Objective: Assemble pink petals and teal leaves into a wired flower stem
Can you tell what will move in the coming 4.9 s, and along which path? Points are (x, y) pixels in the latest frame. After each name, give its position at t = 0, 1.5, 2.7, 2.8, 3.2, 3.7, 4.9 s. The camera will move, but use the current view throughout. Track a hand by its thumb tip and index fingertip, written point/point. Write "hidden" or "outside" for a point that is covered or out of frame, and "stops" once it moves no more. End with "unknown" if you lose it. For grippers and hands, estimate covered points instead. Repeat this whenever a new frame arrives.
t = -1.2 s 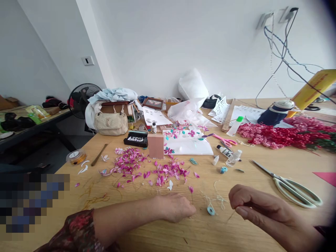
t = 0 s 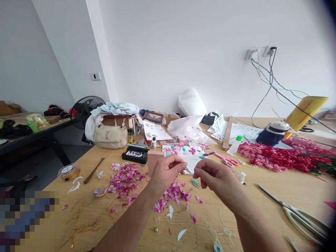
white paper leaf cutout: (187, 170) (189, 170) (191, 165) (190, 165) (192, 168) (193, 169) (196, 175)
thin metal wire: (192, 176) (190, 173) (193, 167) (193, 167) (193, 168) (194, 168) (197, 173)
left hand: (187, 164)/(185, 167) (191, 166)/(188, 170) (192, 165)/(190, 165) (192, 166)/(189, 166) (192, 166)/(190, 167) (195, 167)/(191, 168) (199, 177)/(194, 179)
right hand: (193, 170)/(197, 176) (187, 169)/(189, 176) (195, 165)/(197, 171) (195, 165)/(196, 171) (194, 166)/(197, 173) (196, 166)/(198, 173) (196, 170)/(197, 176)

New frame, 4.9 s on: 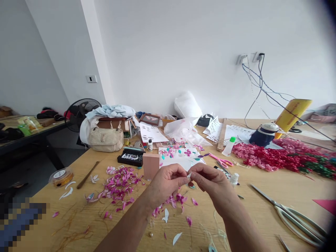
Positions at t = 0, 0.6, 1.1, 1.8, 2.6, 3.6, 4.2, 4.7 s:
white paper leaf cutout: (189, 176) (188, 177) (189, 176) (190, 177) (194, 172) stops
thin metal wire: (190, 175) (189, 176) (191, 176) (190, 176) (197, 170) (194, 169) (194, 170) (194, 172)
left hand: (192, 178)/(187, 181) (192, 179)/(185, 178) (190, 179)/(190, 180) (190, 180)/(192, 181) (189, 175)/(193, 180) (177, 166)/(181, 166) (191, 176)/(192, 177) (192, 175)/(190, 179)
right hand: (188, 172)/(190, 178) (190, 173)/(190, 180) (194, 173)/(190, 180) (191, 175)/(192, 182) (201, 167)/(199, 173) (199, 169)/(199, 176) (198, 169)/(199, 176) (196, 169)/(197, 177)

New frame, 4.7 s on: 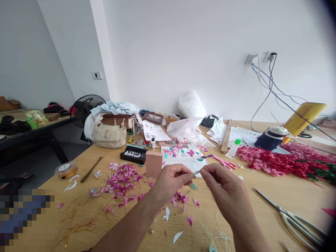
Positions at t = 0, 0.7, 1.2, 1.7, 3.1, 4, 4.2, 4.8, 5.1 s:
white paper leaf cutout: (196, 173) (197, 174) (198, 172) (192, 172) (197, 176) (197, 176) (196, 177) (211, 179) (201, 177)
thin metal wire: (198, 172) (199, 173) (201, 171) (193, 171) (198, 175) (198, 175) (197, 176) (212, 177) (208, 179)
left hand: (197, 175)/(194, 180) (198, 177)/(194, 182) (195, 171)/(197, 182) (193, 171)/(194, 169) (198, 176)/(195, 177) (201, 177)/(198, 179) (200, 177)/(197, 179) (208, 178)/(207, 182) (199, 179)/(200, 179)
right hand: (201, 170)/(201, 177) (201, 167)/(201, 176) (206, 167)/(205, 175) (197, 171)/(196, 177) (200, 173)/(201, 183) (200, 174)/(201, 184) (201, 175)/(201, 183) (220, 177)/(219, 185) (243, 210)/(243, 218)

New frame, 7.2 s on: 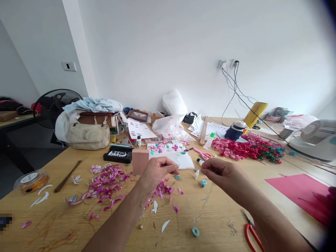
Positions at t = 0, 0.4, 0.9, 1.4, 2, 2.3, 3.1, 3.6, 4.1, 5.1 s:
white paper leaf cutout: (178, 168) (187, 173) (187, 173) (187, 173) (186, 173) (186, 173) (188, 177) stops
pale teal thread from a small spool: (206, 200) (197, 199) (196, 198) (195, 198) (194, 199) (196, 202) (196, 203) (200, 206) (198, 206) (195, 207)
left hand: (180, 166)/(178, 169) (190, 172)/(188, 177) (189, 172)/(188, 175) (191, 173)/(188, 174) (188, 173)/(188, 175) (186, 172)/(188, 176) (187, 178)/(193, 182) (186, 177)/(191, 181) (185, 176)/(190, 180) (187, 177)/(189, 179)
right hand: (202, 169)/(204, 176) (195, 171)/(195, 179) (192, 170)/(194, 178) (191, 171)/(191, 179) (191, 172)/(190, 176) (194, 176)/(194, 185) (193, 173)/(194, 185) (192, 178)/(195, 190) (193, 181)/(195, 193) (192, 182)/(193, 195)

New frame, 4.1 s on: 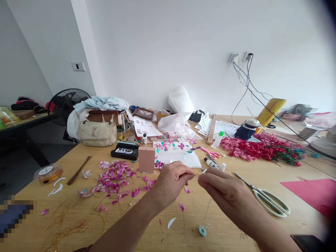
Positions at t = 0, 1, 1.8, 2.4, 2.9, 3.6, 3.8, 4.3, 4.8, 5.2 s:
white paper leaf cutout: (194, 175) (194, 175) (202, 185) (195, 173) (196, 173) (200, 180) (194, 174) (194, 175) (194, 177) (196, 178)
pale teal thread from a small spool: (208, 206) (205, 206) (207, 205) (202, 201) (204, 199) (208, 202) (210, 212) (204, 204) (203, 205) (205, 207)
left hand: (193, 175)/(198, 180) (194, 176)/(197, 178) (200, 186)/(206, 193) (195, 174)/(197, 177) (196, 174)/(199, 177) (199, 181)/(202, 185) (193, 174)/(196, 177) (194, 176)/(197, 179) (194, 177)/(197, 181) (196, 179)/(199, 183)
right hand: (201, 181)/(203, 193) (200, 182)/(201, 195) (205, 178)/(205, 190) (198, 174)/(197, 176) (199, 173)/(198, 177) (203, 173)/(201, 181) (200, 182)/(197, 190) (201, 182)/(200, 193) (202, 185)/(200, 196) (202, 182)/(199, 191)

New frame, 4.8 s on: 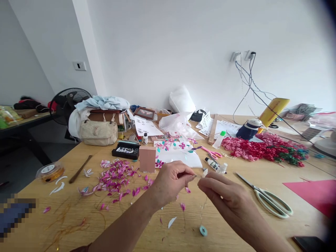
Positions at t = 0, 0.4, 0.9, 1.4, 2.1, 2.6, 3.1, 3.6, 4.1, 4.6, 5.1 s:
white paper leaf cutout: (195, 176) (197, 178) (198, 180) (198, 180) (199, 180) (199, 180) (198, 179) (199, 179) (199, 181) (201, 183) (202, 186)
pale teal thread from a small spool: (204, 204) (206, 206) (208, 205) (207, 203) (207, 206) (214, 214) (206, 206) (204, 203) (203, 201) (209, 205) (209, 207)
left hand: (195, 176)/(199, 181) (197, 179)/(200, 183) (200, 182)/(202, 185) (200, 181)/(203, 184) (198, 181)/(203, 185) (199, 181)/(202, 185) (199, 180)/(202, 184) (199, 181)/(201, 184) (199, 182)/(201, 184) (203, 185)/(204, 187) (202, 188)/(205, 190)
right hand: (203, 184)/(201, 196) (203, 182)/(200, 191) (203, 182)/(202, 193) (204, 183)/(202, 193) (208, 186)/(204, 196) (209, 187)/(205, 196) (206, 188)/(206, 199) (207, 186)/(205, 196) (206, 183)/(203, 192) (206, 180)/(204, 188) (207, 179)/(205, 187)

